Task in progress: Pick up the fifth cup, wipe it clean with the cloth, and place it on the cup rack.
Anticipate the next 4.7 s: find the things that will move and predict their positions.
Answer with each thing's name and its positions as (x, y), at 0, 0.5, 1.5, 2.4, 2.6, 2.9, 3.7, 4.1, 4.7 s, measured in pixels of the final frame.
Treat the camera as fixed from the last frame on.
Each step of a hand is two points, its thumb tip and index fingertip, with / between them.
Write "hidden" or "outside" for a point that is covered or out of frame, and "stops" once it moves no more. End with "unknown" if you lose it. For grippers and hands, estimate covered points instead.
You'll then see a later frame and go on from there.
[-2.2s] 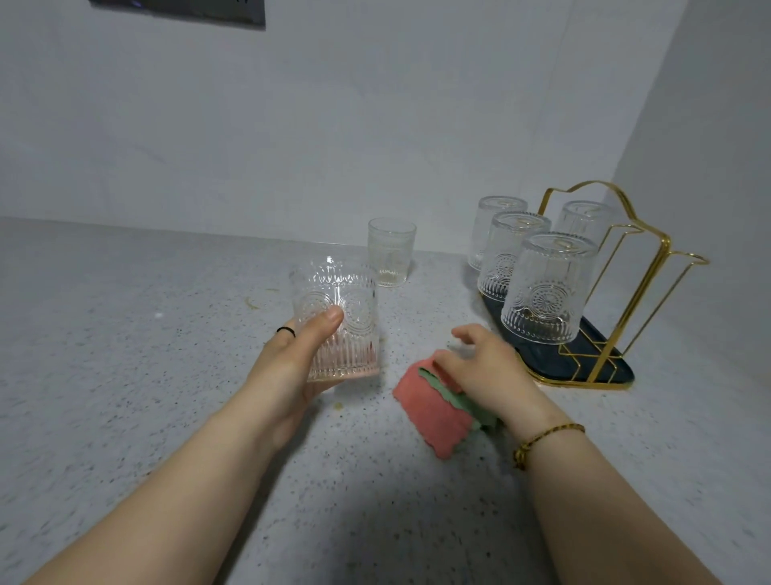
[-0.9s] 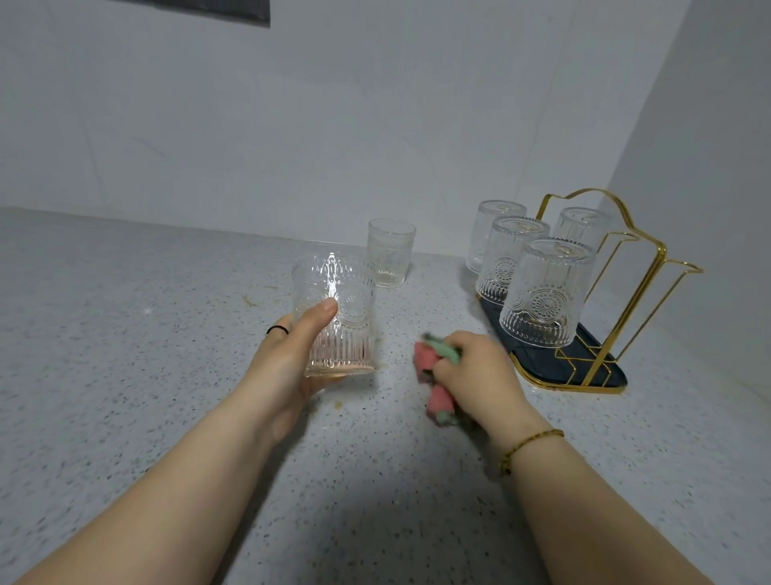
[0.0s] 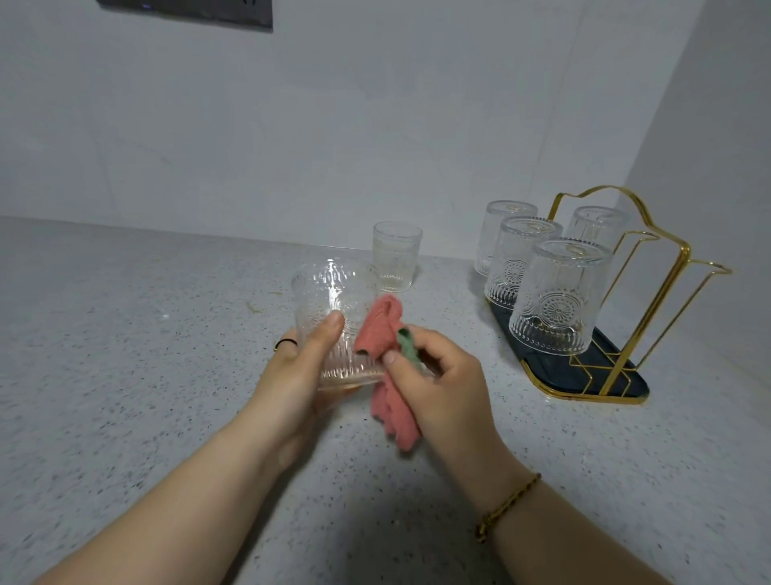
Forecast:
clear embossed glass cup: (337, 323) (344, 328) (334, 312) (344, 314) (385, 334) (335, 304) (363, 303) (368, 319) (370, 311)
pink and green cloth: (390, 365) (395, 365) (390, 373) (394, 369) (442, 335) (394, 378) (409, 362) (412, 337) (424, 334)
left hand: (347, 318)/(361, 326) (363, 319)/(357, 319) (358, 333)/(363, 325) (384, 335)/(364, 329) (418, 381)/(396, 355) (346, 322)/(344, 324) (328, 302)/(346, 321) (391, 356)/(382, 345) (385, 357)/(393, 341)
right hand: (377, 353)/(370, 344) (390, 343)/(373, 337) (386, 349)/(370, 350) (389, 350)/(366, 334) (427, 314)/(415, 314) (389, 349)/(385, 371) (405, 336)/(393, 348) (417, 326)/(404, 290) (416, 322)/(395, 304)

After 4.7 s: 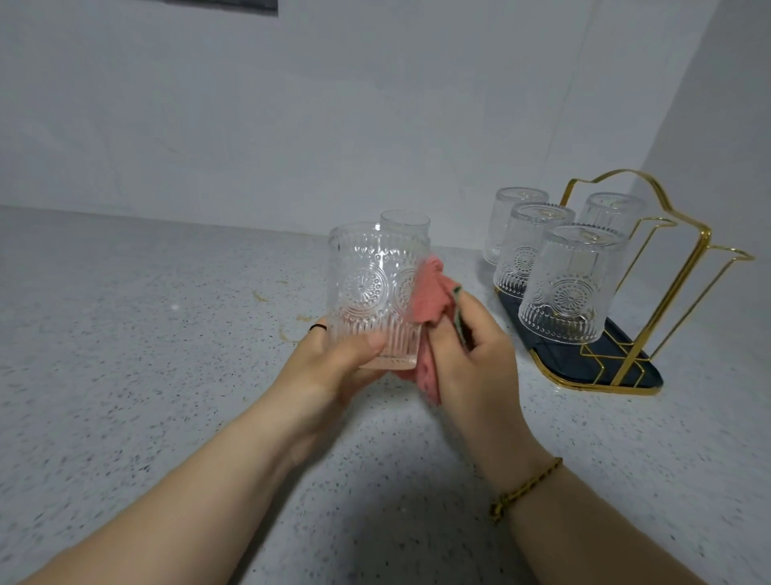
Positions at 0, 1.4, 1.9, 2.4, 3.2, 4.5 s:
clear embossed glass cup: (377, 297) (358, 294) (371, 294) (376, 298) (380, 297) (388, 319)
pink and green cloth: (432, 321) (411, 331) (420, 349) (432, 320) (430, 344) (451, 323)
left hand: (392, 343)/(401, 328) (383, 322)/(384, 332) (376, 316)/(378, 309) (373, 319)/(392, 318) (374, 299)/(397, 328) (391, 352)/(414, 334)
right hand: (424, 308)/(403, 290) (412, 321)/(389, 291) (410, 322)/(402, 330) (429, 309)/(410, 285) (419, 311)/(411, 315) (435, 302)/(426, 320)

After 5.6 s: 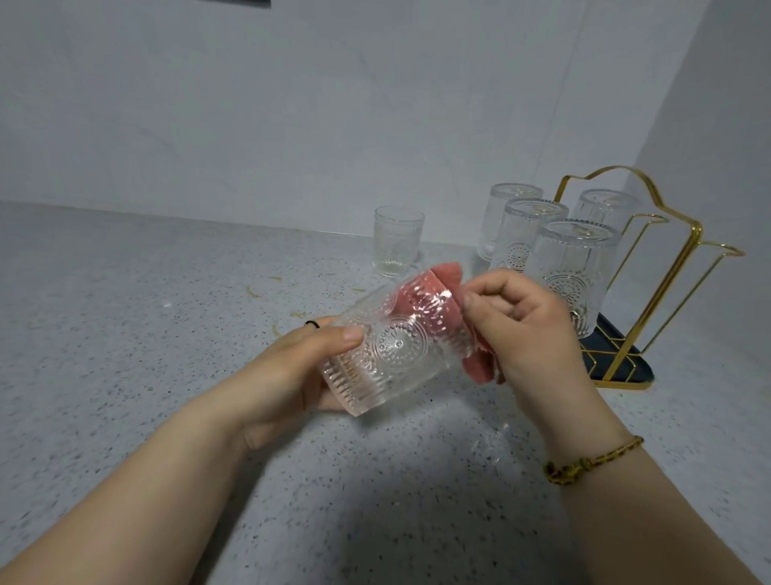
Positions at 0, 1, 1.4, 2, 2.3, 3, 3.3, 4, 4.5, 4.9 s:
clear embossed glass cup: (398, 344) (409, 348) (390, 349) (393, 354) (389, 350) (402, 346) (384, 362) (383, 364) (392, 349) (385, 367)
pink and green cloth: (441, 311) (406, 350) (385, 356) (390, 346) (388, 344) (402, 345) (369, 369) (376, 360) (384, 355) (389, 367)
left hand: (377, 377)/(395, 351) (365, 349)/(396, 314) (383, 326)/(386, 344) (363, 371)/(387, 324) (369, 349)/(395, 346) (360, 375)/(389, 327) (356, 301)/(387, 347) (366, 323)/(388, 341) (365, 312)/(386, 346) (372, 365)/(385, 338)
right hand: (447, 292)/(454, 303) (393, 354)/(400, 351) (369, 426)/(359, 357) (379, 388)/(353, 351) (370, 365)/(362, 353) (397, 352)/(365, 333) (352, 425)/(341, 380) (365, 385)/(351, 355) (363, 390)/(356, 350) (386, 351)/(353, 353)

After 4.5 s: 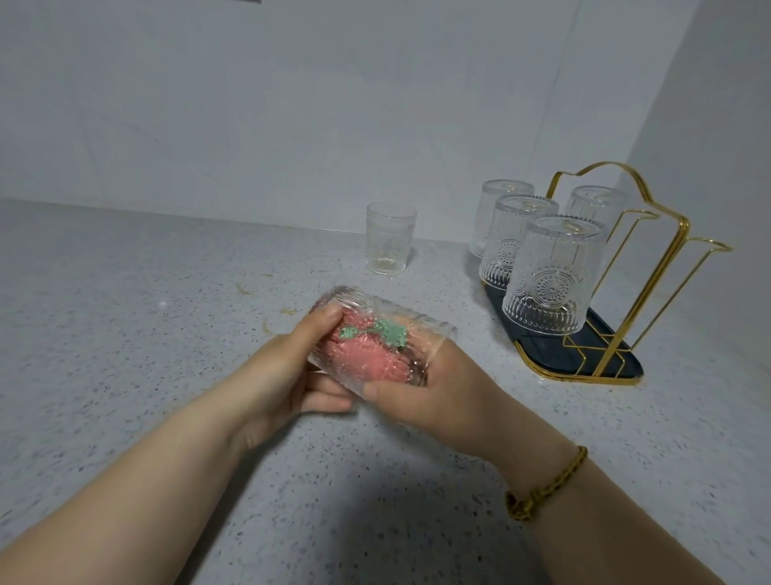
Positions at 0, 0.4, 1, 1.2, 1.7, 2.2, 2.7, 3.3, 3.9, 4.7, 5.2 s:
clear embossed glass cup: (379, 345) (371, 363) (346, 336) (331, 314) (346, 333) (346, 331) (367, 359) (373, 340) (371, 343) (369, 331) (366, 331)
pink and green cloth: (370, 351) (375, 363) (376, 335) (434, 313) (441, 326) (411, 327) (417, 333) (426, 322) (424, 330) (416, 348) (416, 345)
left hand: (351, 308)/(374, 343) (355, 361)/(372, 334) (318, 305)/(339, 312) (297, 292)/(325, 297) (314, 329)/(346, 313) (319, 298)/(346, 316) (328, 304)/(373, 336) (323, 295)/(365, 328) (334, 296)/(368, 346) (341, 294)/(343, 271) (325, 299)/(345, 290)
right hand: (348, 386)/(341, 347) (372, 347)/(340, 350) (373, 366)/(370, 325) (427, 308)/(421, 277) (431, 301)/(442, 300) (405, 317)/(417, 281) (390, 324)/(398, 317) (402, 308)/(408, 298) (401, 312)/(407, 322) (395, 321)/(382, 334) (398, 312)/(384, 325)

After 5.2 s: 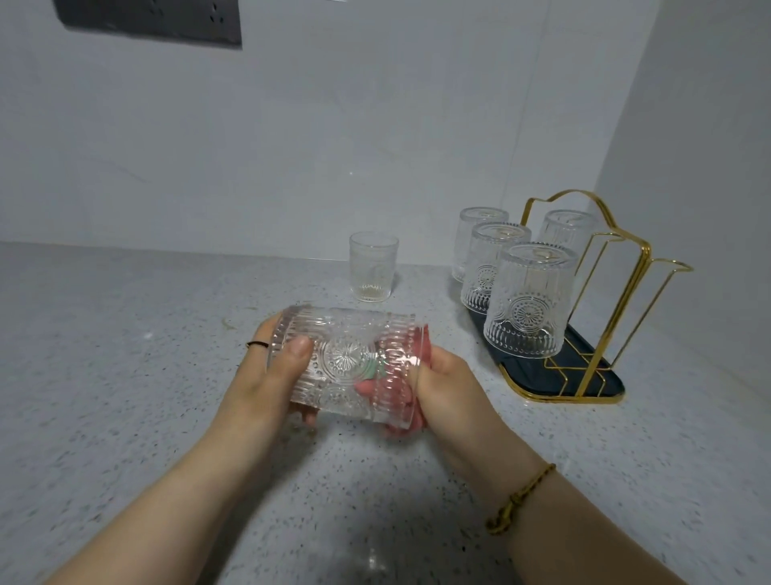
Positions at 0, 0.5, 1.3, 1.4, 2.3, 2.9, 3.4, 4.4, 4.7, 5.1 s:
clear embossed glass cup: (348, 365) (348, 368) (312, 336) (299, 323) (326, 354) (293, 321) (300, 318) (315, 326) (334, 339) (344, 345)
pink and green cloth: (399, 376) (405, 370) (413, 359) (421, 364) (416, 358) (374, 419) (380, 432) (379, 437) (402, 388) (396, 402)
left hand: (304, 339)/(327, 325) (330, 337)/(346, 345) (277, 321)/(294, 308) (261, 308)/(282, 299) (371, 384)/(331, 335) (354, 357)/(295, 305) (363, 365)/(280, 300) (346, 366)/(289, 298) (362, 381)/(309, 306) (360, 391)/(308, 320)
right hand: (379, 345)/(367, 358) (389, 335)/(394, 360) (424, 305)/(376, 332) (449, 296)/(386, 328) (402, 347)/(400, 328) (363, 400)/(333, 383) (369, 412)/(356, 404) (373, 424)/(357, 417) (402, 381)/(395, 357) (392, 386)/(379, 357)

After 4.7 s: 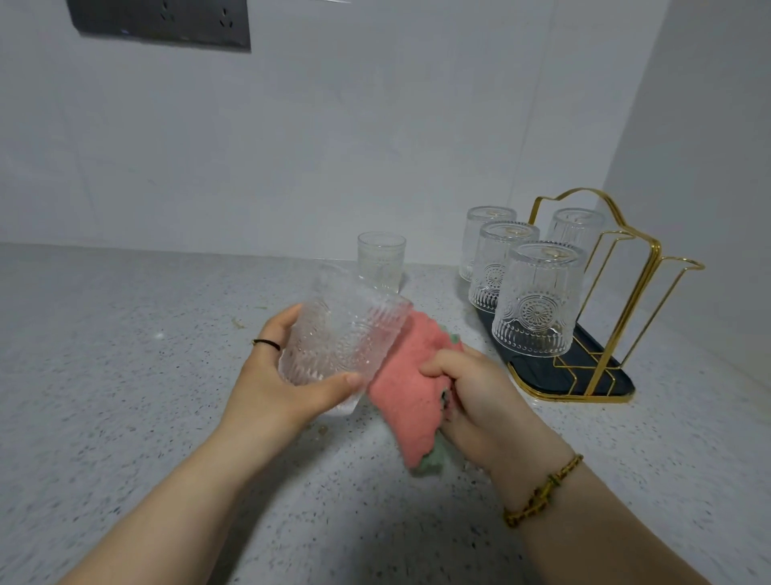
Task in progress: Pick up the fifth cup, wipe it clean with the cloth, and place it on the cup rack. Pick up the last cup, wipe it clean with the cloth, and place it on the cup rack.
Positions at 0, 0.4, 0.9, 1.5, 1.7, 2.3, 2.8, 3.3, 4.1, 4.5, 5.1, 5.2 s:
clear embossed glass cup: (345, 338) (354, 344) (436, 238) (676, 165) (669, 184) (610, 262) (613, 275) (605, 271) stops
pink and green cloth: (411, 386) (406, 399) (588, 367) (611, 390) (602, 397) (617, 395) (618, 397) (620, 394) (471, 368) (461, 371) (461, 364) (459, 363)
clear embossed glass cup: (381, 264) (381, 264) (381, 264) (381, 264) (381, 264) (381, 264) (381, 264) (381, 264) (381, 264) (381, 264) (355, 261) (350, 270)
left hand: (373, 379)/(320, 305) (370, 389)/(319, 319) (414, 249)/(404, 197) (694, 154)/(655, 105) (700, 175)/(662, 132) (648, 252)/(618, 211) (651, 252)/(622, 223) (594, 165)/(584, 151) (354, 295)/(333, 287) (402, 276)/(341, 244) (375, 255)/(356, 264) (368, 261)/(359, 274)
right hand: (411, 379)/(404, 356) (402, 384)/(389, 355) (597, 361)/(596, 331) (626, 373)/(614, 349) (624, 378)/(597, 347) (625, 378)/(624, 366) (621, 381)/(627, 365) (596, 373)/(615, 356) (473, 334)/(479, 326) (461, 347)/(467, 340) (467, 335)/(471, 323) (463, 337)/(466, 318)

